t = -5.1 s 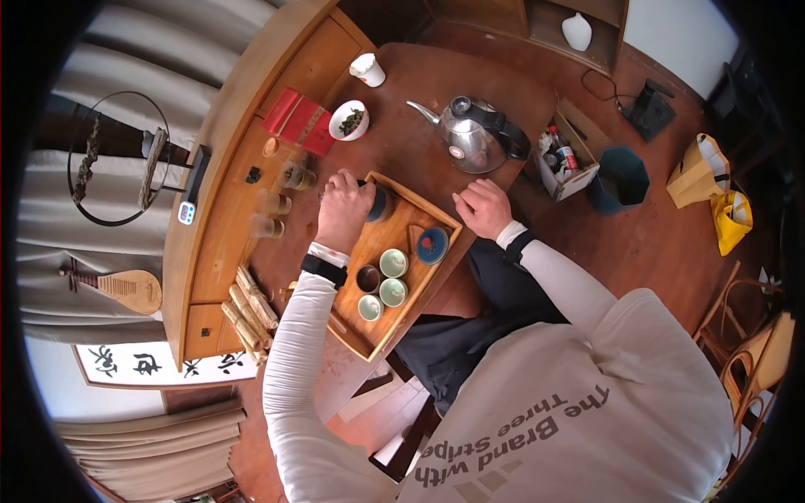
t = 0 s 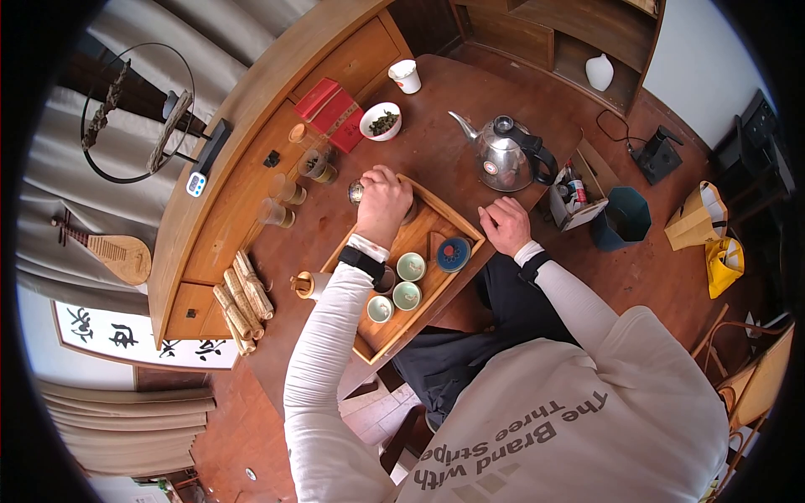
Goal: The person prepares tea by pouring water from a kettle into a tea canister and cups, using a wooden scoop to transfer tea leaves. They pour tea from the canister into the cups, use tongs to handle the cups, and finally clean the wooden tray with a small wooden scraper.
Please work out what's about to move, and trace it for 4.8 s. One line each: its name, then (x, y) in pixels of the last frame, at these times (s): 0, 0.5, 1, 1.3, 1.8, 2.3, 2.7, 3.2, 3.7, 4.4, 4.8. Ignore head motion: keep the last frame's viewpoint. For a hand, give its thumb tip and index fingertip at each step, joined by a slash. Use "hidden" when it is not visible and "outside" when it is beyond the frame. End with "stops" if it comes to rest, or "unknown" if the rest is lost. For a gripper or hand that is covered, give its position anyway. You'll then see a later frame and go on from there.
patterned lidded tea bowl with red knob: (361, 192) (361, 193) (361, 193) (351, 204) (332, 223) (354, 243) stops
round blue canister lid: (453, 254) (453, 254) (453, 254) (453, 254) (453, 254) (453, 254) (453, 254) (447, 257) (380, 197) stops
left hand: (393, 192)/(388, 185) (393, 192)/(387, 185) (393, 192)/(387, 185) (384, 193)/(386, 187) (349, 230)/(324, 225) (371, 247)/(348, 245) (369, 256)/(348, 248) (347, 320)/(342, 313) (343, 329)/(334, 320) stops

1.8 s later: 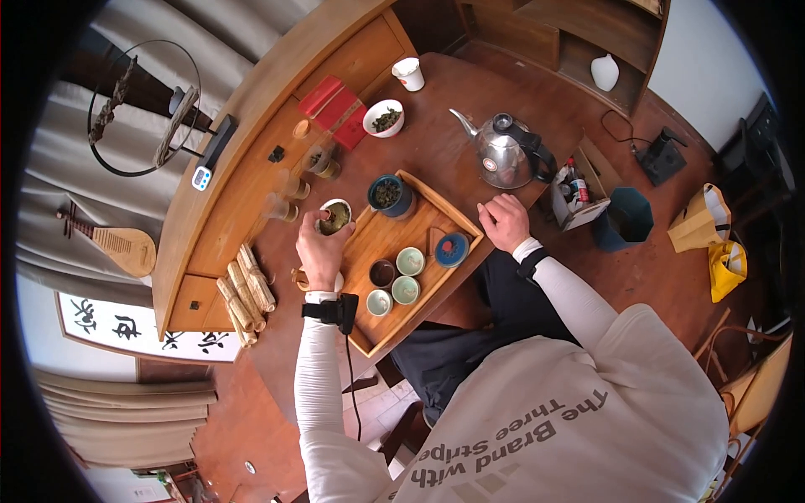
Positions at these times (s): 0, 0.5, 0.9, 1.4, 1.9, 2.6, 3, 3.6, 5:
patterned lidded tea bowl with red knob: (333, 218) (355, 237) stops
round blue canister lid: (452, 249) (452, 249) (452, 249) (446, 252) (380, 192) stops
small wooden tea brush: (434, 238) (434, 238) (434, 238) (434, 238) (434, 238) (433, 241) (436, 241) (427, 226) (429, 218)
left hand: (349, 224)/(325, 219) (372, 241)/(349, 239) (369, 250)/(349, 242) (347, 312)/(342, 306) (342, 322)/(334, 312) (344, 320)/(337, 313) stops
right hand: (481, 207)/(492, 215) (481, 206)/(491, 215) (475, 205)/(484, 210) (445, 253)/(447, 242) (377, 195)/(379, 185) (443, 241)/(445, 232) (455, 244)/(449, 235) (444, 218)/(438, 215) (443, 202)/(439, 202)

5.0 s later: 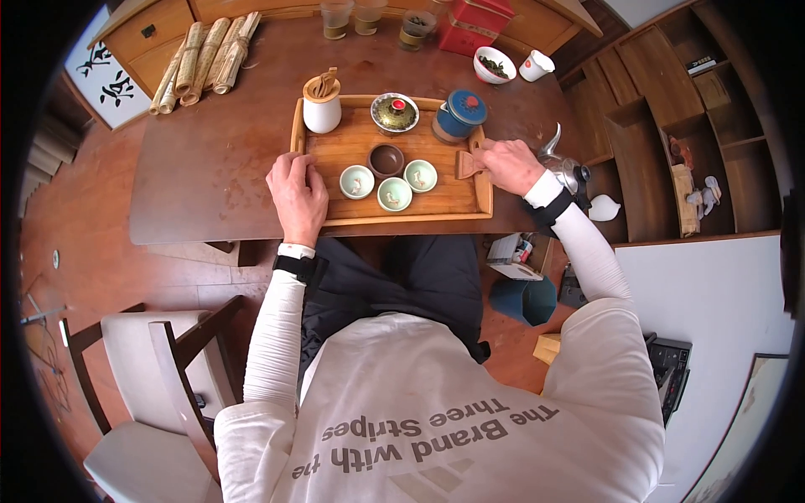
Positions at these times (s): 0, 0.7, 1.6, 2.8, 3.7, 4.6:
blue ceramic tea canister: (458, 119) (458, 119) (452, 116) (450, 148) (424, 161) (368, 160)
round blue canister lid: (468, 106) (468, 106) (462, 100) (447, 159) (423, 173) (367, 174)
right hand: (494, 166)/(489, 162) (470, 119)/(480, 73) (441, 119)/(459, 79) (448, 162)/(425, 131) (422, 180)/(398, 145) (373, 175)/(336, 156)

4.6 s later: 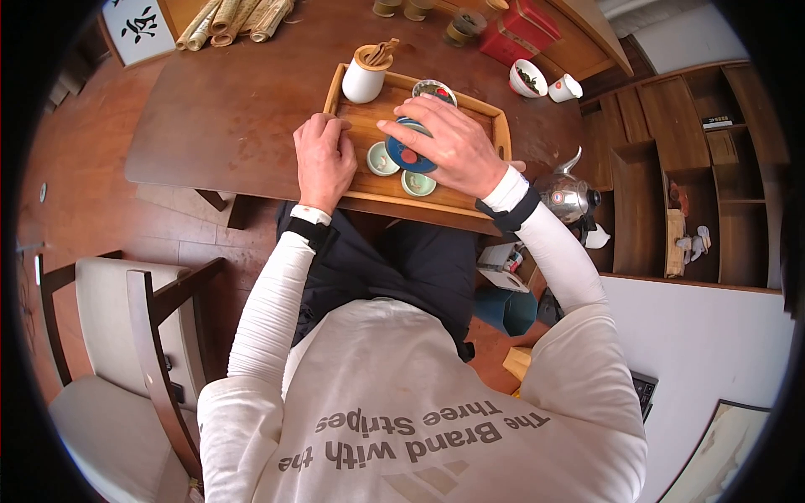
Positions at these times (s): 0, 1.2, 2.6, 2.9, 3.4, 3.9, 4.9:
blue ceramic tea canister: (414, 137) (482, 101) (486, 119) stops
round blue canister lid: (410, 151) (478, 111) (499, 110) stops
bamboo tea tongs: hidden hidden hidden hidden hidden (382, 43) (470, 214)
right hand: (413, 154)/(386, 124) (475, 115)/(460, 76) (476, 132)/(502, 88) (492, 92)/(514, 70) (378, 58)/(394, 53) (379, 49)/(387, 47) (495, 209)/(485, 202)

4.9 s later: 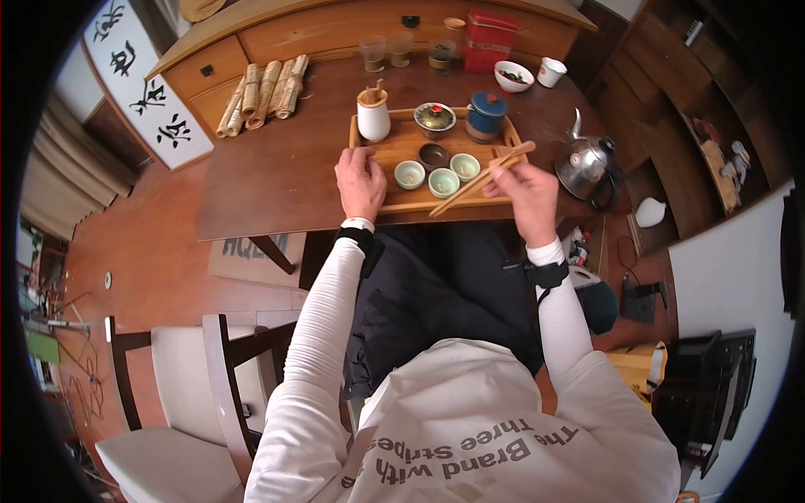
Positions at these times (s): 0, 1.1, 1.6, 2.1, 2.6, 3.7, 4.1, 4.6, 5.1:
bamboo tea tongs: (479, 181) (416, 211) (482, 175) (460, 186) (460, 187) (468, 186) (463, 187) (468, 180) (464, 142)
pale green teacup: (444, 184) (444, 184) (444, 184) (444, 184) (444, 184) (443, 182) (442, 182) (441, 175) (437, 133)
left hand: (370, 159)/(371, 153) (432, 259)/(435, 266) (373, 160)/(370, 148) (375, 164)/(363, 142) (377, 164)/(361, 141) (377, 165)/(364, 145) stops
right hand: (496, 167)/(489, 168) (418, 234)/(417, 220) (492, 190)/(487, 176) (487, 191)/(467, 181) (486, 190)/(467, 183) (492, 184)/(476, 176) (491, 188)/(471, 179) (490, 182)/(479, 173) (481, 152)/(474, 145)

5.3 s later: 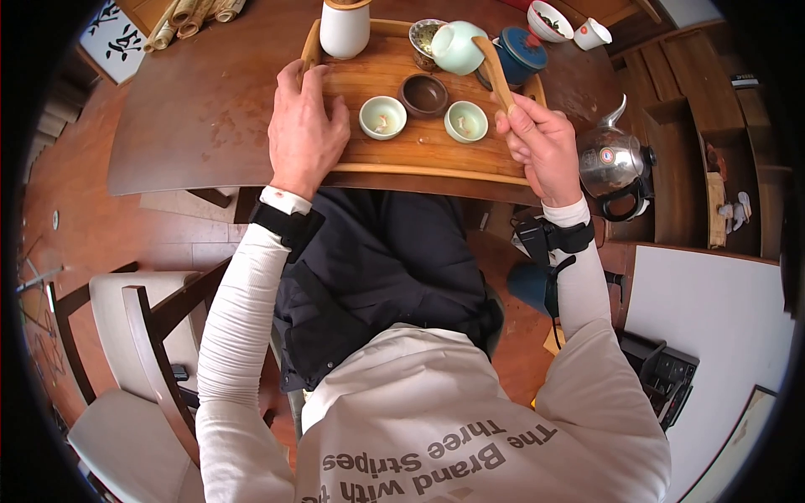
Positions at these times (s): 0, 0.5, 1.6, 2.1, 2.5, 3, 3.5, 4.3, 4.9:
bamboo tea tongs: (498, 79) (516, 74) (498, 84) (501, 85) (489, 119) (473, 163) (459, 162) (498, 145) (498, 145)
pale green teacup: (458, 48) (481, 32) (465, 45) (468, 47) (449, 89) (433, 137) (425, 140) stops
right hand: (513, 109)/(493, 92) (527, 104)/(497, 90) (511, 114)/(480, 101) (513, 114)/(482, 102) (507, 145)/(494, 130) (505, 179)/(490, 160) (494, 175)/(480, 156) (527, 162)/(517, 143) (534, 161)/(515, 141)

